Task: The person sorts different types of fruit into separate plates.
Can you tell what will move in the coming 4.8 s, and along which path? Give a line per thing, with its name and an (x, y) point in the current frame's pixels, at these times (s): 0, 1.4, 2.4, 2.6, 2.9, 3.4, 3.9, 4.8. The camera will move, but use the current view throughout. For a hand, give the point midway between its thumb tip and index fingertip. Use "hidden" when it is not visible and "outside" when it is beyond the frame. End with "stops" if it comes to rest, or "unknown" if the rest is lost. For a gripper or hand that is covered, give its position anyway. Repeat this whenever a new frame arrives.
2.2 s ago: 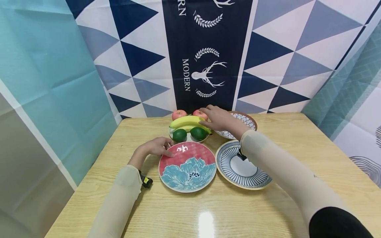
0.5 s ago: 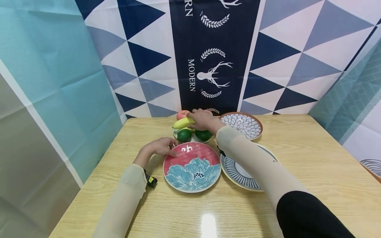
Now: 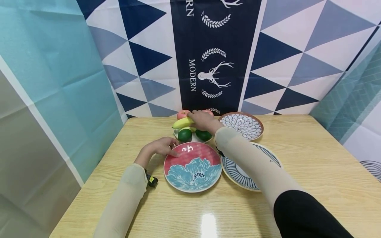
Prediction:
yellow banana: (190, 122) (187, 123) (188, 142) (188, 145) (188, 150) (189, 153) stops
right hand: (194, 121) (192, 124) (194, 143) (193, 146) (193, 152) (193, 155) (193, 157) (196, 136)

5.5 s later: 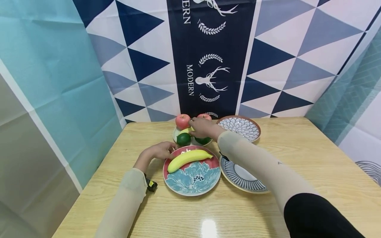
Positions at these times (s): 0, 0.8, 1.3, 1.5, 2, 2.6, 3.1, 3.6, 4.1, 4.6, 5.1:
yellow banana: (193, 131) (194, 131) (194, 131) (193, 130) (191, 129) (190, 127) (190, 127) (191, 130) (190, 136) (191, 144) (189, 155)
right hand: (195, 129) (196, 133) (196, 133) (196, 132) (193, 131) (193, 130) (193, 128) (194, 130) (192, 136) (193, 145) (191, 154)

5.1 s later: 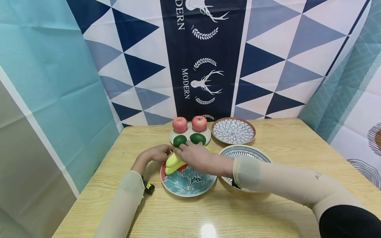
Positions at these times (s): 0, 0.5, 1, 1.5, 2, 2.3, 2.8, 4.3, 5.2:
yellow banana: (186, 155) (186, 166) (188, 170) (189, 171) (189, 171) stops
right hand: (188, 155) (187, 167) (190, 171) (191, 173) (190, 175) (186, 165) (196, 150) (232, 126) (250, 132)

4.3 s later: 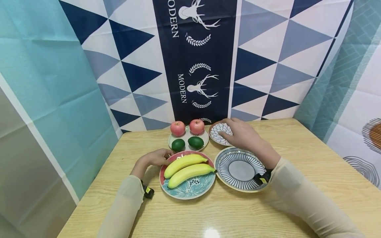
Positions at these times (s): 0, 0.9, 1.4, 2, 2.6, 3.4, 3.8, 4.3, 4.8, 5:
left hand: (180, 163) (180, 163) (179, 163) (180, 163) (179, 163) (179, 162) (179, 162) (178, 159) (177, 148) (181, 146)
right hand: (227, 127) (246, 133) (251, 144) (254, 154) (254, 155) stops

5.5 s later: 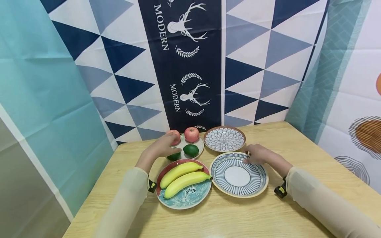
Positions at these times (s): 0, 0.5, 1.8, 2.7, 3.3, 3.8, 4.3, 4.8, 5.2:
green lime: (191, 150) (191, 150) (193, 150) (200, 145) (221, 150) (234, 159) stops
left hand: (187, 145) (192, 144) (202, 153) (210, 147) (231, 155) (243, 163) (244, 165) (245, 165) (244, 162)

